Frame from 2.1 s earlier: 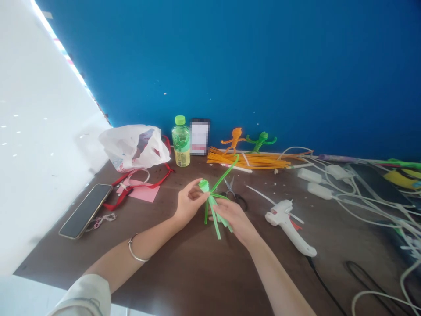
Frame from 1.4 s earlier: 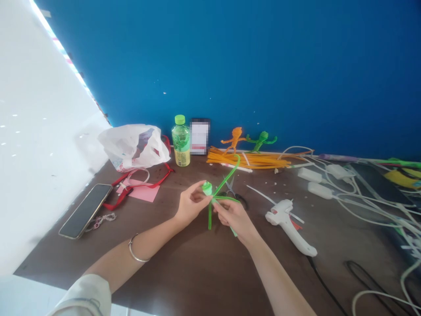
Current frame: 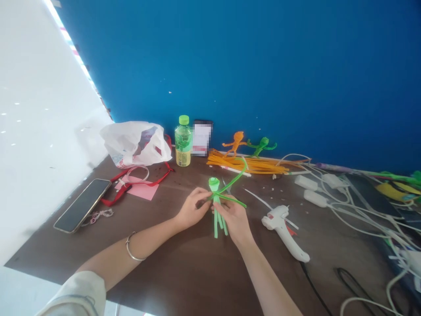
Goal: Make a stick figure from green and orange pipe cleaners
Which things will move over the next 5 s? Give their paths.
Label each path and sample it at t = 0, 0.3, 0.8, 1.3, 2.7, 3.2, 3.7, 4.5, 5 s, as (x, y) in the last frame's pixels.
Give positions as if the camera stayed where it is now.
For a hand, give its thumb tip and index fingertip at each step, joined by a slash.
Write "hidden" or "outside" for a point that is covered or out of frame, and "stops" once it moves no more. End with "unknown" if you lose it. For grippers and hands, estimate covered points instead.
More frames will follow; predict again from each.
left hand: (209, 200)/(215, 195) (211, 217)/(220, 215) (217, 210)/(224, 200) (214, 202)/(221, 196) (212, 201)/(212, 205) (209, 196)/(209, 205) (207, 195)/(209, 207) (210, 197)/(212, 207) (207, 195)/(208, 207)
right hand: (216, 202)/(218, 196) (222, 198)/(223, 196) (219, 200)/(218, 196) (215, 202)/(214, 205) stops

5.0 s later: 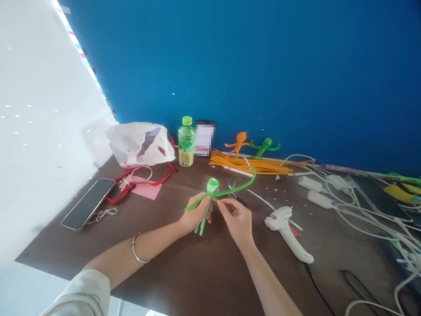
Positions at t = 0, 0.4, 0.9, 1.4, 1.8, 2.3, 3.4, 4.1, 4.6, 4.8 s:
right hand: (219, 203)/(218, 203) (220, 204)/(220, 204) (228, 202)/(223, 198) (217, 207)/(213, 204) (212, 204)/(210, 211) (209, 210)/(206, 210) (225, 202)/(223, 203) (215, 213)/(213, 211) (223, 205)/(219, 203) (229, 196)/(226, 195)

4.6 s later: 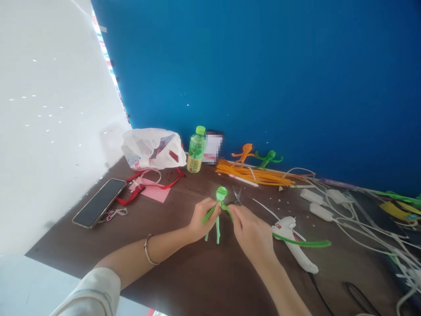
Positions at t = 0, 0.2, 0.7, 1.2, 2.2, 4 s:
left hand: (220, 204)/(216, 218) (222, 205)/(220, 218) (220, 200)/(222, 208) (218, 201)/(218, 212) (222, 205)/(226, 213) (225, 206)/(225, 217)
right hand: (234, 211)/(229, 209) (240, 203)/(236, 202) (231, 213)/(227, 214) (224, 220)/(222, 219) (237, 202)/(234, 204) (232, 203)/(231, 212)

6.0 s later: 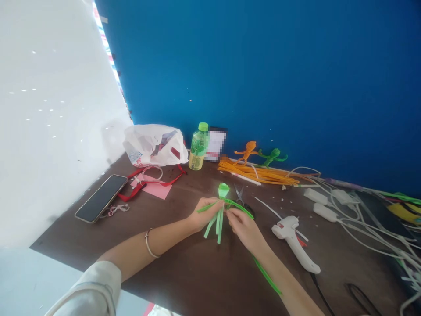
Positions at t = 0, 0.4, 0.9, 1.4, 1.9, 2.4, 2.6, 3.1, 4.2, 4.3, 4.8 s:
left hand: (223, 202)/(225, 212) (219, 199)/(216, 212) (221, 201)/(220, 213) (221, 197)/(225, 202) (218, 194)/(218, 202) (223, 199)/(223, 204) (224, 206)/(226, 201) (223, 201)/(219, 205) (223, 200)/(219, 206) (223, 200)/(218, 205) (219, 197)/(217, 202)
right hand: (226, 211)/(228, 222) (232, 212)/(229, 211) (238, 200)/(232, 201) (232, 202)/(233, 207) (229, 206)/(224, 207) (232, 204)/(227, 194) (232, 204)/(227, 196) (232, 203)/(230, 202) (232, 203)/(230, 204) (233, 201)/(232, 204) (220, 205)/(219, 206)

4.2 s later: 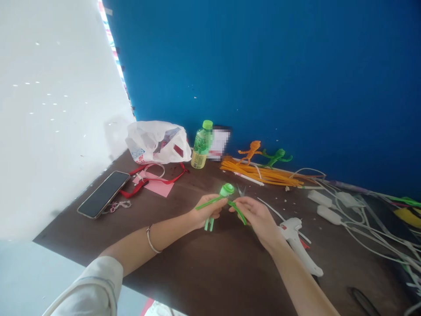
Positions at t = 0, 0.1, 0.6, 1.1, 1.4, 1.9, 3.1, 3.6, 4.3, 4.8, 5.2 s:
green pipe cleaner stick figure: (222, 200) (222, 200) (218, 198) (219, 198) (219, 199) (219, 199) (218, 198) (215, 199) stops
left hand: (227, 200)/(222, 206) (226, 199)/(221, 205) (223, 196)/(220, 201) (224, 196)/(220, 201) (224, 197)/(219, 203) (226, 202)/(221, 205) (226, 201)/(225, 204) (224, 197)/(218, 199) (224, 197)/(223, 196) (226, 197)/(223, 198) (227, 199)/(225, 201)
right hand: (236, 203)/(234, 204) (237, 201)/(235, 204) (223, 205)/(222, 205) (236, 207)/(231, 206) (239, 200)/(236, 205) (230, 206)/(225, 209) (226, 208)/(228, 220) (223, 212)/(220, 221) (236, 210)/(233, 207) (242, 211)/(232, 205) (243, 210)/(235, 207)

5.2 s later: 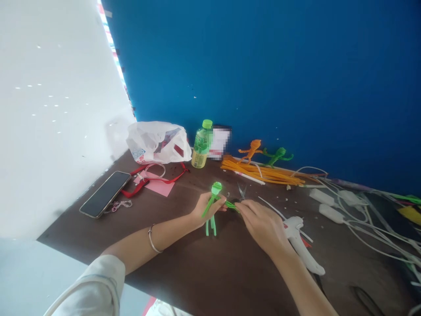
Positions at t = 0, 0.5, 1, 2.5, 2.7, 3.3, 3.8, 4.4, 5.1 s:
left hand: (227, 198)/(225, 200) (226, 199)/(225, 199) (228, 201)/(226, 200) (223, 197)/(221, 194) (225, 199)/(222, 196) (228, 204)/(227, 204) (225, 199)/(222, 197) (229, 208)/(226, 207) (227, 202)/(220, 199)
right hand: (243, 209)/(236, 206) (234, 207)/(228, 205) (240, 203)/(236, 203) (228, 212)/(226, 217) (235, 209)/(234, 211) (235, 206)/(232, 210) (235, 212)/(232, 211) (243, 200)/(241, 201) (230, 213)/(228, 216)

